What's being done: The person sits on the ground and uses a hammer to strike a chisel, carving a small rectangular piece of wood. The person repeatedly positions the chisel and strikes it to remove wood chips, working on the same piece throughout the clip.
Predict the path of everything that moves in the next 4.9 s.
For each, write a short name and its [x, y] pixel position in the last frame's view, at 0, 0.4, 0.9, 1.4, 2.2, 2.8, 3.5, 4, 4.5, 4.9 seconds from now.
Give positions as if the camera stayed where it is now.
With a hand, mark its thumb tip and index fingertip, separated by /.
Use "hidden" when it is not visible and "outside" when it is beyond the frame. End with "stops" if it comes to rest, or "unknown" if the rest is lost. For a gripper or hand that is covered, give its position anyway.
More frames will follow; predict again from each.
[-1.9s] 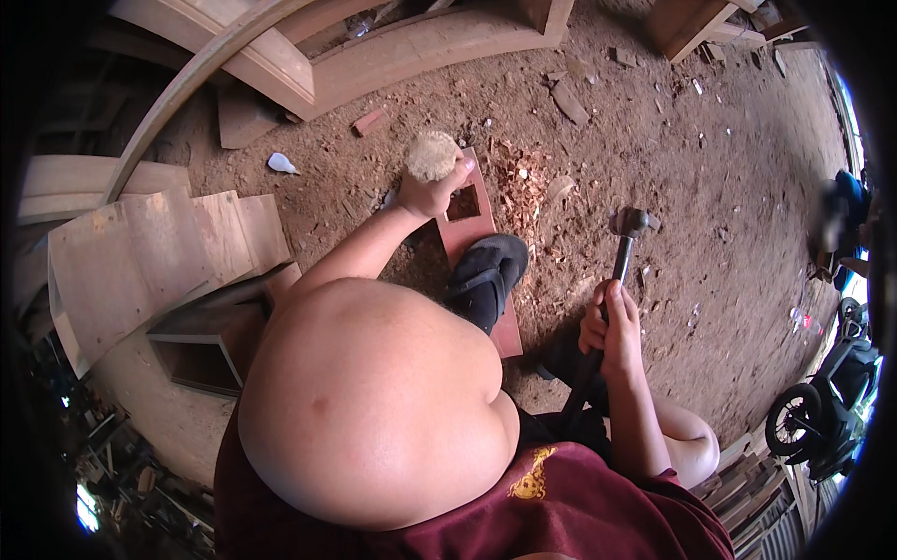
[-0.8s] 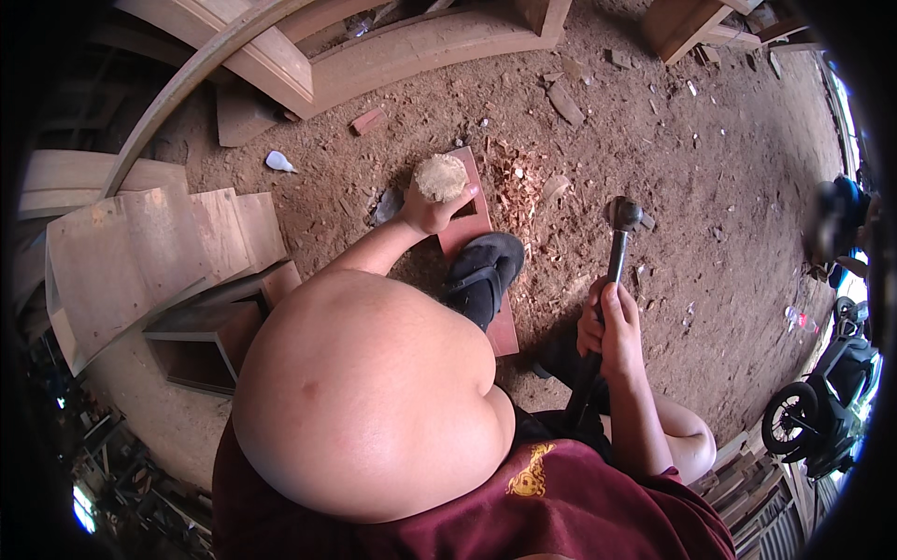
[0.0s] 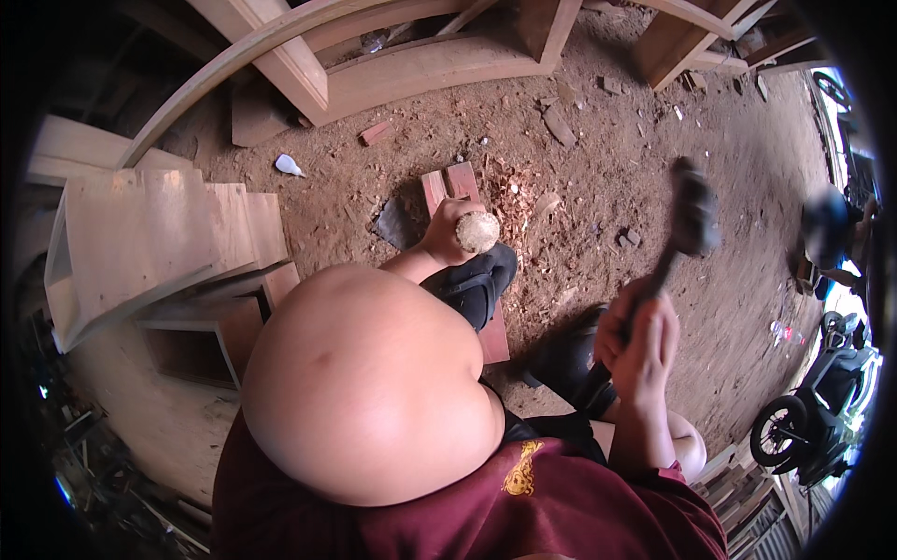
metal hammer with black handle: [656, 277] [608, 277] [722, 373] [626, 277] [633, 236] [625, 260] [622, 269] [763, 175] [687, 166] [602, 285]
chisel with mushroomed wooden handle: [474, 231] [487, 230] [478, 269] [412, 163] [437, 163] [498, 233] [431, 152] [447, 148] [490, 195] [492, 286]
left hand: [491, 242]/[486, 228] [500, 240]/[494, 218] [499, 280]/[491, 274] [441, 167]/[435, 175] [464, 177]/[455, 184] [510, 247]/[503, 233] [462, 167]/[455, 178] [475, 165]/[464, 170] [508, 213]/[508, 202] [502, 290]/[502, 282]
right hand: [657, 299]/[617, 312] [578, 297]/[567, 320] [709, 387]/[666, 361] [631, 288]/[601, 310] [646, 241]/[613, 267] [608, 277]/[594, 289] [623, 272]/[609, 297] [794, 140]/[746, 157] [636, 187]/[614, 214] [603, 292]/[592, 313]

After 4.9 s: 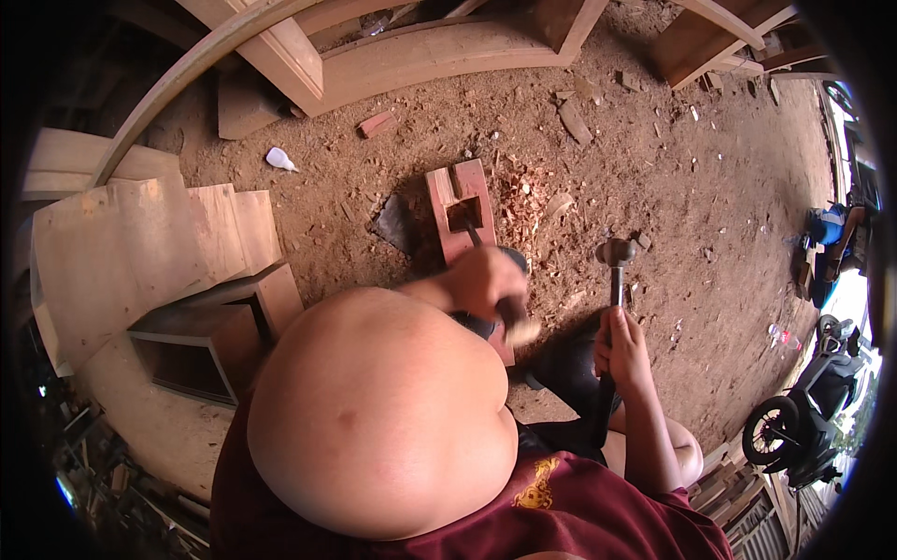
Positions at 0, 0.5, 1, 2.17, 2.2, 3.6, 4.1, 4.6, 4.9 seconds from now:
metal hammer with black handle: [617, 298] [771, 188] [776, 291] [594, 308] [592, 310] [596, 290] [665, 229] [629, 216] [560, 287]
chisel with mushroomed wooden handle: [502, 295] [495, 170] [524, 244] [440, 165] [442, 164] [489, 303] [461, 167] [506, 207] [507, 226]
left hand: [513, 300]/[513, 291] [517, 189]/[503, 192] [529, 255]/[521, 243] [480, 182]/[470, 190] [479, 181]/[470, 190] [520, 299]/[515, 281] [489, 185]/[481, 191] [521, 225]/[523, 209] [530, 246]/[521, 235]
right hand: [617, 306]/[605, 326] [784, 200]/[734, 204] [729, 287]/[696, 294] [591, 310]/[588, 327] [591, 312]/[587, 329] [596, 304]/[583, 325] [676, 247]/[651, 271] [625, 226]/[617, 257] [556, 297]/[567, 305]

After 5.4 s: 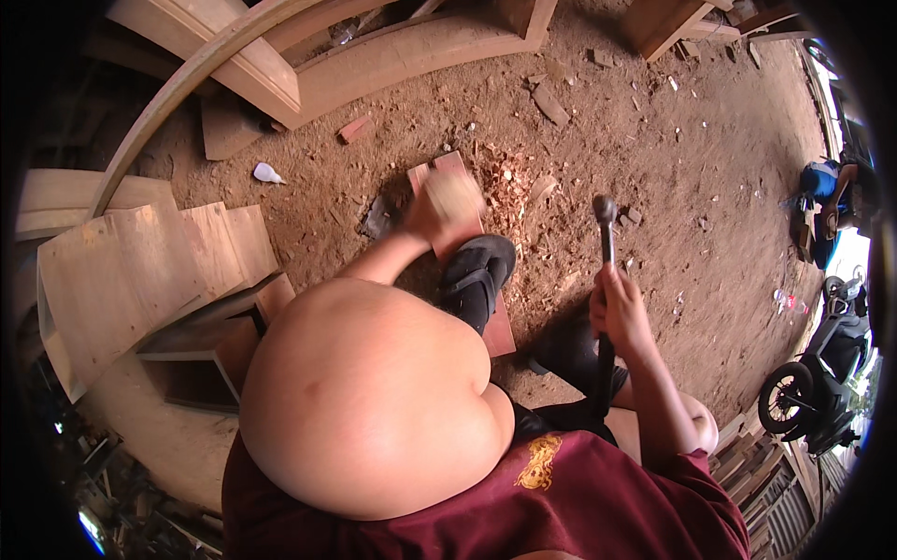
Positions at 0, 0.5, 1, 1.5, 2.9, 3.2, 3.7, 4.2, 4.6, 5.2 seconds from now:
metal hammer with black handle: [608, 259] [758, 254] [758, 139] [670, 268] [646, 240] [566, 279] [615, 253] [644, 179] [633, 203] [592, 195]
chisel with mushroomed wooden handle: [450, 196] [433, 161] [465, 191] [473, 208] [464, 199] [474, 283] [393, 163] [446, 146] [447, 145] [455, 132]
left hand: [480, 217]/[473, 213] [460, 175]/[455, 176] [482, 203]/[480, 196] [486, 224]/[483, 215] [482, 216]/[481, 206] [494, 292]/[487, 276] [420, 164]/[414, 156] [469, 143]/[456, 163] [468, 139]/[459, 146] [475, 133]/[462, 133]

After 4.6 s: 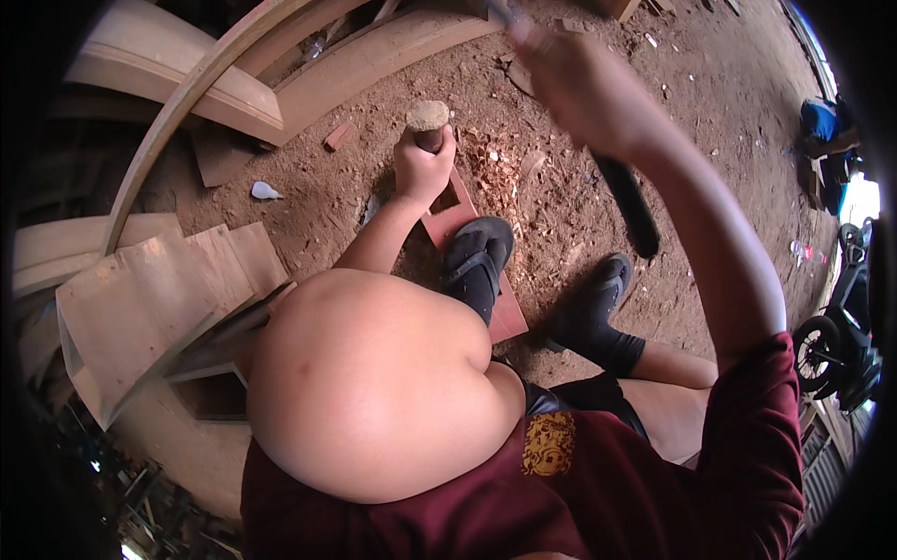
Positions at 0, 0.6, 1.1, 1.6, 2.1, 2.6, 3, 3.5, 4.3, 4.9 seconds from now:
metal hammer with black handle: [605, 161] [567, 161] [559, 144] [582, 211] [586, 206] [597, 204] [594, 209] [594, 215] [592, 144] [705, 122]
chisel with mushroomed wooden handle: [428, 136] [433, 122] [433, 112] [413, 107] [393, 142] [379, 130] [394, 138] [385, 141] [390, 127] [443, 182]
left hand: [447, 127]/[439, 135] [453, 120]/[441, 122] [458, 110]/[445, 123] [429, 102]/[420, 115] [418, 122]/[417, 146] [388, 91]/[383, 113] [396, 102]/[394, 123] [412, 123]/[409, 146] [417, 118]/[415, 137] [465, 180]/[463, 177]
right hand: [517, 48]/[530, 89] [499, 58]/[516, 77] [556, 126]/[560, 164] [583, 210]/[579, 238] [590, 208]/[584, 235] [602, 204]/[594, 231] [598, 212]/[591, 239] [598, 219]/[591, 246] outside/[548, 29] [698, 138]/[638, 162]

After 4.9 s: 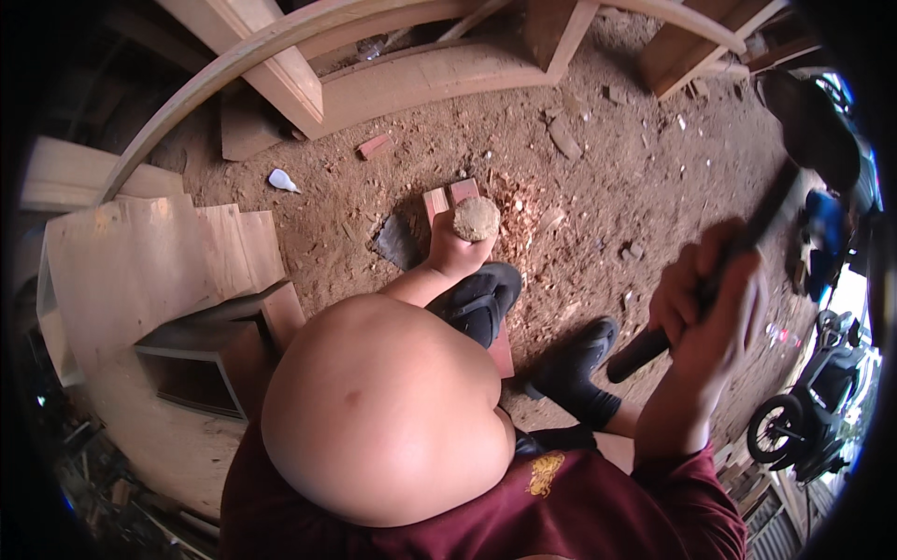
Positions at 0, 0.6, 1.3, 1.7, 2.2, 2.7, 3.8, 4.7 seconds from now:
metal hammer with black handle: [743, 241] [540, 298] [620, 286] [598, 267] [611, 271] [779, 324] [598, 295] [616, 278]
chisel with mushroomed wooden handle: [474, 221] [489, 230] [411, 172] [421, 185] [426, 201] [481, 222] [449, 240] [433, 198]
left hand: [495, 225]/[494, 221] [509, 245]/[504, 243] [449, 165]/[443, 186] [459, 179]/[453, 196] [461, 194]/[457, 207] [508, 222]/[497, 224] [486, 236]/[472, 240] [466, 190]/[461, 206]
right hand: [736, 254]/[681, 259] [553, 309]/[565, 307] [618, 294]/[608, 313] [601, 270]/[588, 292] [618, 273]/[599, 297] [812, 318]/[757, 302] [601, 297]/[589, 322] [623, 280]/[605, 308]

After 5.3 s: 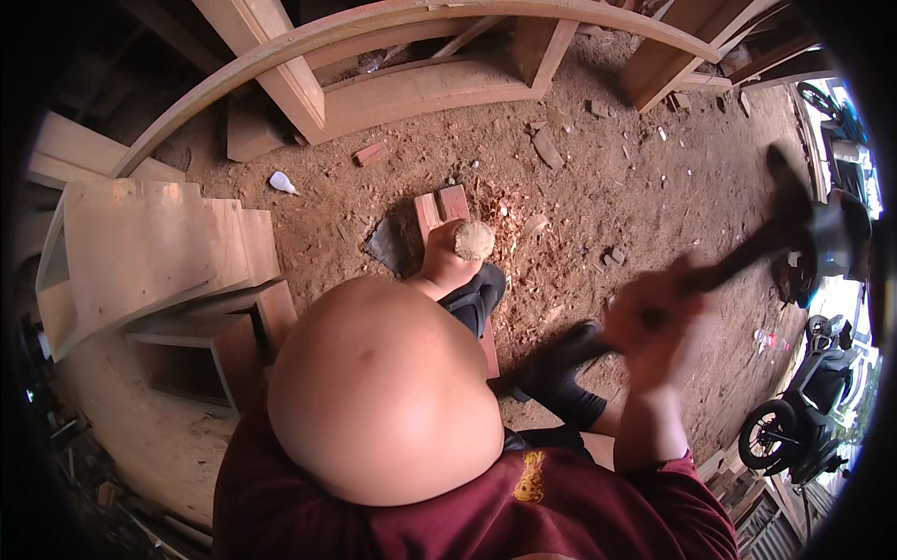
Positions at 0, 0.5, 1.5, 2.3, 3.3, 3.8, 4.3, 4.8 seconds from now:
metal hammer with black handle: [708, 277] [512, 303] [593, 283] [595, 287] [704, 284] [588, 302] [608, 266] [746, 232]
chisel with mushroomed wooden handle: [471, 241] [469, 248] [414, 188] [425, 209] [493, 227] [471, 269] [428, 202] [442, 203]
left hand: [486, 241]/[480, 243] [491, 259]/[482, 252] [444, 175]/[440, 193] [458, 200]/[452, 212] [507, 233]/[506, 228] [495, 255]/[480, 257] [460, 196]/[455, 208] [473, 198]/[466, 210]
right hand: [665, 274]/[625, 289] [527, 313]/[532, 328] [597, 287]/[585, 311] [599, 292]/[584, 317] [659, 273]/[617, 299] [589, 306]/[579, 331] [617, 270]/[599, 302] [770, 232]/[718, 251]

